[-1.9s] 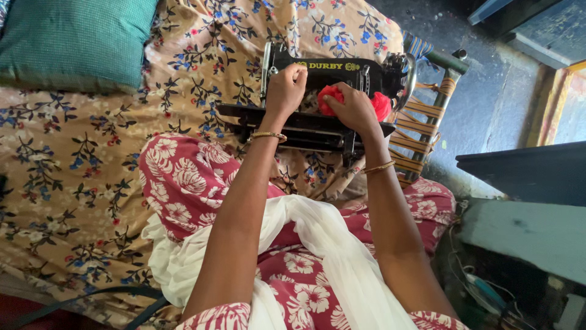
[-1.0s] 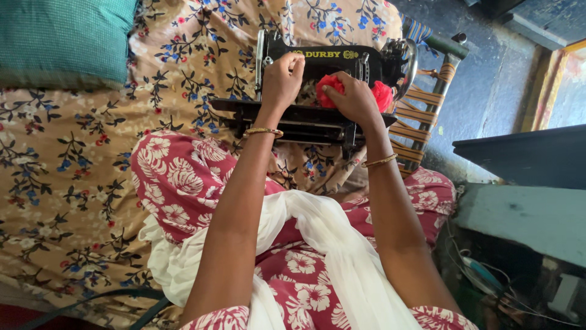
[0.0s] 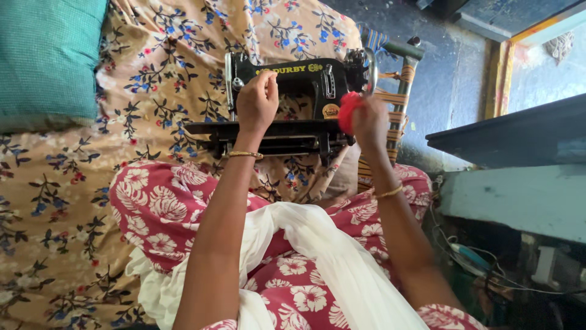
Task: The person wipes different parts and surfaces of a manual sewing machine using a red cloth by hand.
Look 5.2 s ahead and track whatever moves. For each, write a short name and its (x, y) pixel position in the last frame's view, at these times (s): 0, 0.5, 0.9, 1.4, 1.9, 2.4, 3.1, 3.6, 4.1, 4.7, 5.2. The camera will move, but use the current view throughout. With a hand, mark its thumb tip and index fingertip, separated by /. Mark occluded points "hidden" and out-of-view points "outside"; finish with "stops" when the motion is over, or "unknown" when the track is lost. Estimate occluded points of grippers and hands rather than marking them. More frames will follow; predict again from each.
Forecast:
red cloth: (349, 112) (330, 116) (245, 118) (255, 119) (380, 111) (355, 95) (342, 45) (339, 101) (321, 66) (256, 62) (339, 54)
left hand: (274, 75)/(274, 73) (209, 85)/(210, 85) (214, 97)/(212, 104) (209, 91)/(210, 99) (219, 91)/(210, 85) (284, 89)/(272, 91) (269, 77)/(264, 87) (267, 81)/(264, 88) (261, 76)/(255, 88) (254, 79)/(252, 81) (254, 82)/(251, 88)
right hand: (358, 104)/(359, 97) (326, 113)/(337, 114) (238, 129)/(254, 121) (248, 128)/(261, 120) (385, 101)/(382, 100) (360, 85)/(357, 77) (342, 63)/(338, 64) (343, 104)/(349, 100) (326, 84)/(320, 82) (258, 64)/(251, 61) (339, 66)/(335, 57)

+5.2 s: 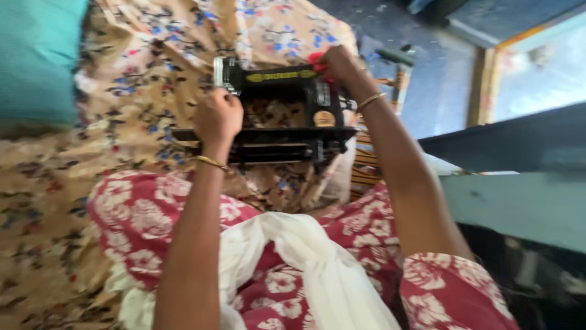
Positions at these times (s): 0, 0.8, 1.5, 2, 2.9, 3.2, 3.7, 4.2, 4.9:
red cloth: (320, 64) (364, 109) (321, 93) (384, 125) (320, 100) (318, 101) (354, 108) (285, 113) (259, 133)
left hand: (231, 94)/(228, 100) (217, 93)/(215, 100) (216, 88)/(216, 96) (213, 90)/(212, 95) (218, 94)/(216, 97) (219, 92)/(216, 95) (218, 88)/(216, 93) (164, 157)/(156, 148) (164, 145)/(138, 140)
right hand: (320, 76)/(316, 67) (375, 95)/(362, 91) (303, 116)/(288, 116) (376, 107)/(365, 102) (325, 89)/(322, 87) (326, 94)/(325, 95) (365, 105)/(361, 104) (240, 124)/(243, 121) (245, 157)/(236, 138)

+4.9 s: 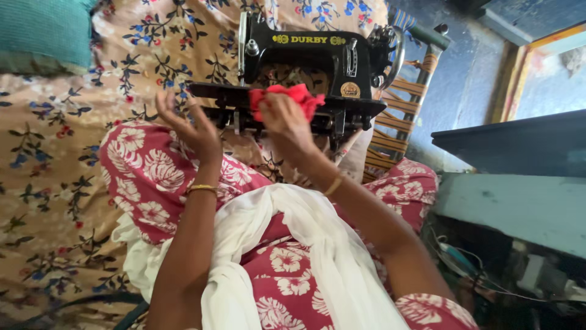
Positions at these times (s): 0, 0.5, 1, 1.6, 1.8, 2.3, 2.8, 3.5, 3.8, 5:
red cloth: (286, 99) (367, 110) (387, 121) (276, 126) (261, 121) (291, 139) (282, 130) (297, 135) (314, 131) (325, 138)
left hand: (186, 99)/(161, 90) (264, 38)/(237, 37) (270, 42)/(235, 34) (264, 40)/(235, 36) (264, 44)/(238, 52) (258, 54)/(236, 51) (257, 50)/(241, 55) (256, 47)/(242, 52) stops
right hand: (268, 122)/(261, 101) (367, 126)/(360, 109) (386, 134)/(385, 124) (274, 135)/(272, 118) (264, 141)/(262, 121) (298, 150)/(294, 140) (258, 147)/(249, 123) (264, 145)/(259, 132) (321, 151)/(317, 143) (338, 128)/(342, 123)

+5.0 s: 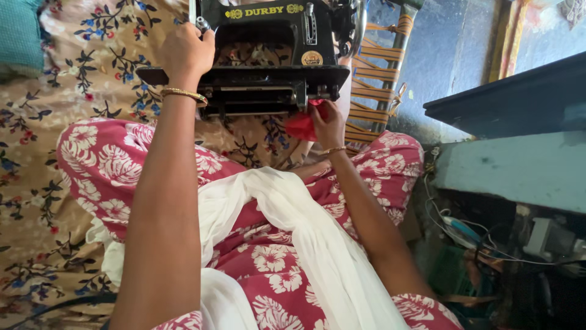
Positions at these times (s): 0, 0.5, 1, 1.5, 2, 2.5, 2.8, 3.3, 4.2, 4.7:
red cloth: (303, 123) (333, 109) (299, 90) (317, 126) (313, 122) (359, 96) (328, 82) (336, 50) (253, 17) (191, 4)
left hand: (210, 32)/(199, 42) (213, 32)/(199, 39) (203, 35)/(191, 43) (208, 35)/(193, 43) (206, 34)/(193, 43) (210, 34)/(198, 45) (208, 32)/(197, 42) (207, 26)/(200, 34) (177, 28)/outside (165, 14)/outside
right hand: (315, 110)/(319, 105) (344, 105)/(348, 91) (310, 94)/(308, 83) (332, 121)/(329, 113) (324, 109)/(332, 106) (375, 90)/(380, 81) (336, 90)/(330, 84) (335, 54)/(336, 49) (208, 9)/outside outside

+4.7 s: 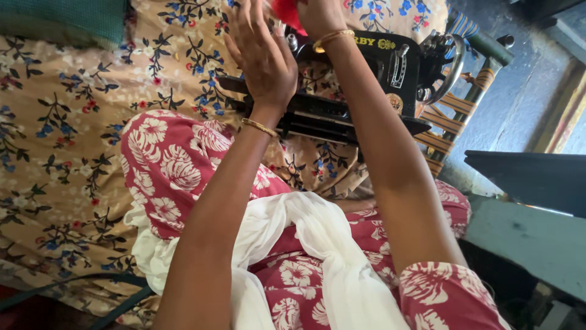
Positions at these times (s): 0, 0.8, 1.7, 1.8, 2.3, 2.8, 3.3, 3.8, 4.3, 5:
red cloth: (287, 11) (278, 83) (373, 106) (396, 99) (414, 82) (417, 143) (451, 136) (366, 163) (340, 137) (404, 156)
left hand: (278, 29)/outside (200, 76)/(169, 61) (280, 55)/(244, 32) (280, 54)/(249, 35) (277, 51)/(261, 58) (268, 55)/(249, 51) (332, 56)/(312, 62) (326, 61)/(302, 63) (323, 60)/(302, 53) (318, 60)/(303, 67)
right hand: (300, 7)/(298, 8) (289, 92)/(285, 82) (376, 97)/(354, 94) (409, 100)/(407, 101) (422, 89)/(411, 78) (422, 144)/(422, 126) (450, 147)/(460, 135) (363, 173)/(362, 161) (318, 144)/(321, 124) (404, 169)/(413, 155)

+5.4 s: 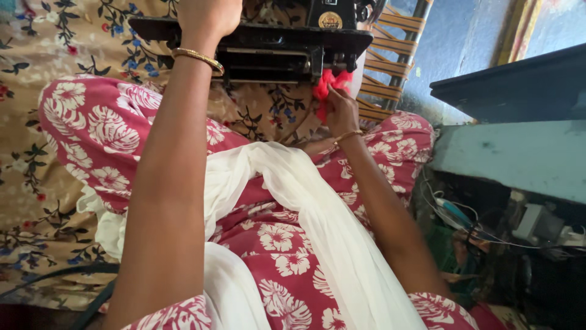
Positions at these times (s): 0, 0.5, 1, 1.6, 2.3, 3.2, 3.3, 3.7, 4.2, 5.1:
red cloth: (330, 87) (318, 89) (265, 85) (256, 85) (243, 85) (254, 65) (251, 64) (261, 77) (263, 32) (284, 35)
right hand: (330, 104)/(324, 86) (313, 106)/(315, 86) (260, 102)/(253, 83) (265, 100)/(255, 85) (232, 110)/(219, 91) (225, 89)/(218, 56) (227, 88)/(219, 55) (268, 94)/(258, 79) (259, 67)/(249, 34) (290, 50)/(280, 40)

